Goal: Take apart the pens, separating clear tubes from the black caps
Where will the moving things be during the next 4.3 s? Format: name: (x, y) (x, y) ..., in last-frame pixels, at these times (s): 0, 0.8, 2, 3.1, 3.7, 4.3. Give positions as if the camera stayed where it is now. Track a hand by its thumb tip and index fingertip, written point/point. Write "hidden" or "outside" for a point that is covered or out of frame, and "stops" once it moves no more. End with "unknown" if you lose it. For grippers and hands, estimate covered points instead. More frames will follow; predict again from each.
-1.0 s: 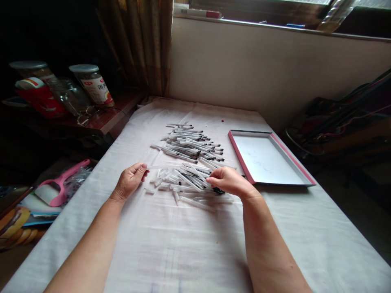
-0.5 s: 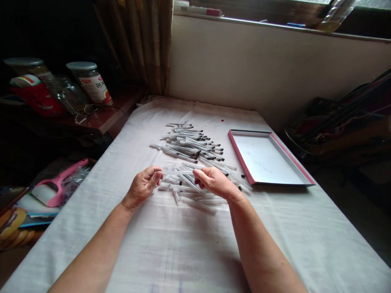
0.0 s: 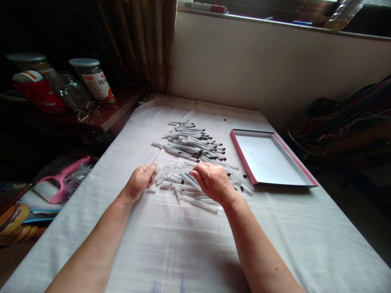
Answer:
clear pen with black cap: hidden (175, 150) (181, 170) (190, 175) stops
left hand: (152, 160)/(144, 175) (165, 173)/(166, 174) (165, 172)/(165, 168) (171, 175)/(170, 172) (172, 177)/(171, 173) (173, 178)/(172, 176)
right hand: (197, 168)/(199, 175) (195, 161)/(195, 163) (198, 169)/(198, 176) (211, 179)/(207, 181) stops

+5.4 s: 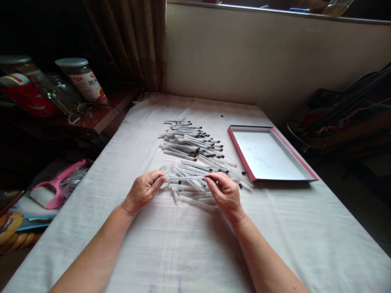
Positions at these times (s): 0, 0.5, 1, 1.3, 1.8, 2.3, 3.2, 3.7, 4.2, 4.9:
clear pen with black cap: (185, 178) (154, 164) (166, 172) (186, 183) (216, 163) hidden hidden hidden hidden hidden
clear pen with black cap: hidden hidden hidden hidden hidden hidden (179, 153) (182, 174) (188, 177) (186, 178)
left hand: (166, 178)/(164, 183) (138, 165)/(138, 166) (153, 172)/(152, 173) (167, 179)/(166, 178) (150, 169)/(148, 183) (161, 175)/(161, 171) (160, 174)/(161, 172) (162, 175)/(164, 170) (168, 179)/(169, 177) (166, 175)/(164, 180)
right hand: (207, 178)/(204, 178) (217, 176)/(215, 179) (212, 179)/(210, 181) (205, 183)/(203, 190) (224, 173)/(221, 175) (205, 180)/(204, 179) (194, 157)/(194, 157) (201, 175)/(200, 176) (211, 177)/(208, 179) (209, 181)/(207, 179)

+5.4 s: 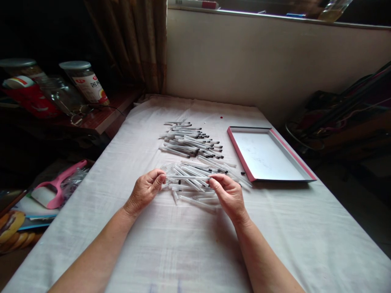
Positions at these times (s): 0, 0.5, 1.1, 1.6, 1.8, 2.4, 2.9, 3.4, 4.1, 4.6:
clear pen with black cap: (186, 177) (187, 176) (183, 178) (186, 180) (179, 174) (174, 171) (194, 183) (204, 171) hidden hidden
left hand: (167, 177)/(167, 177) (170, 179)/(168, 175) (167, 175)/(167, 174) (169, 176)/(169, 174) (162, 172)/(163, 170) (161, 170)/(161, 167) (175, 184)/(178, 179) (156, 166)/(157, 168) (161, 174)/(164, 173) (159, 173)/(162, 172)
right hand: (210, 180)/(208, 180) (210, 179)/(208, 179) (225, 182)/(220, 178) (210, 183)/(207, 184) (220, 178)/(217, 182) (220, 179)/(218, 181) (211, 180)/(214, 197) (221, 176)/(218, 177) (210, 167)/(207, 168) (198, 151)/(197, 150)

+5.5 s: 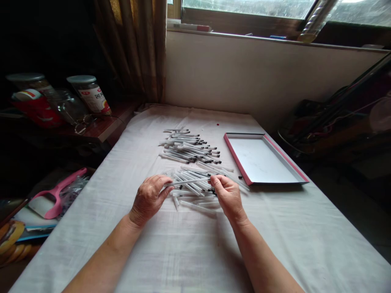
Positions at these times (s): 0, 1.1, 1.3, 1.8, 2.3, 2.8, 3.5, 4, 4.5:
clear pen with black cap: (188, 181) (187, 181) (187, 181) (186, 181) (189, 180) (186, 179) (186, 183) (170, 173) (193, 188)
left hand: (173, 186)/(172, 181) (171, 185)/(169, 181) (171, 184)/(170, 182) (171, 185)/(169, 180) (172, 185)/(170, 190) (171, 185)/(169, 191) (169, 186)/(168, 188) (159, 178)/(157, 178) (177, 189)/(177, 186)
right hand: (212, 176)/(209, 185) (211, 180)/(207, 184) (211, 180)/(206, 180) (210, 181)/(206, 182) (212, 180)/(209, 177) (217, 182)/(215, 181) (222, 178)/(220, 180) (226, 179)/(224, 181) (211, 182)/(211, 200)

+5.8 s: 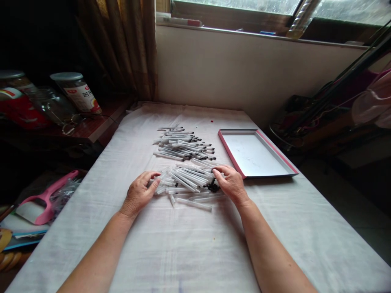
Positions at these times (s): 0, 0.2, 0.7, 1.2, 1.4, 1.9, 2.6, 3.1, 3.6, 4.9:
clear pen with black cap: hidden hidden (188, 153) (198, 164) (186, 175) (182, 178) (181, 178) (183, 177) (182, 178) (183, 181)
left hand: (159, 179)/(160, 175) (156, 177)/(158, 175) (156, 177)/(158, 175) (161, 179)/(159, 167) (168, 184)/(166, 171) (163, 179)/(165, 175) (165, 181)/(164, 179) (165, 181)/(163, 179) (166, 183)/(164, 178) (167, 182)/(165, 190)
right hand: (214, 169)/(211, 170) (208, 161)/(206, 160) (202, 157)/(202, 158) (221, 160)/(220, 162) (208, 170)/(207, 172) (204, 175)/(204, 174) (203, 175)/(203, 177) (203, 175)/(203, 175) (203, 175)/(203, 175) (204, 178)/(199, 178)

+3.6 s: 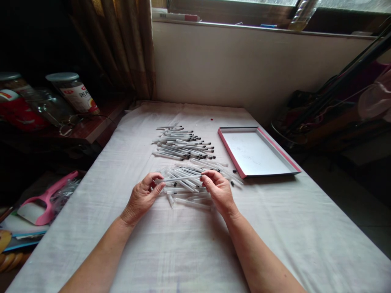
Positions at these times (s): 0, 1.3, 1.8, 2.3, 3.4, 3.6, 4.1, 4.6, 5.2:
clear pen with black cap: (180, 178) (181, 182) (159, 170) (173, 175) hidden hidden hidden hidden hidden
clear pen with black cap: hidden hidden hidden hidden hidden hidden (173, 152) (176, 156) (181, 178)
left hand: (164, 183)/(162, 179) (164, 183)/(163, 191) (145, 174)/(145, 178) (159, 180)/(160, 181) (156, 180)/(154, 181) (155, 179)/(155, 180) (150, 175)/(151, 177) (150, 176)/(150, 168) (162, 185)/(164, 180)
right hand: (201, 176)/(201, 176) (202, 179)/(198, 178) (222, 169)/(220, 172) (210, 174)/(209, 182) (207, 178)/(204, 177) (206, 171)/(203, 171) (185, 156)/(185, 156) (191, 155)/(190, 155) (201, 174)/(200, 178)

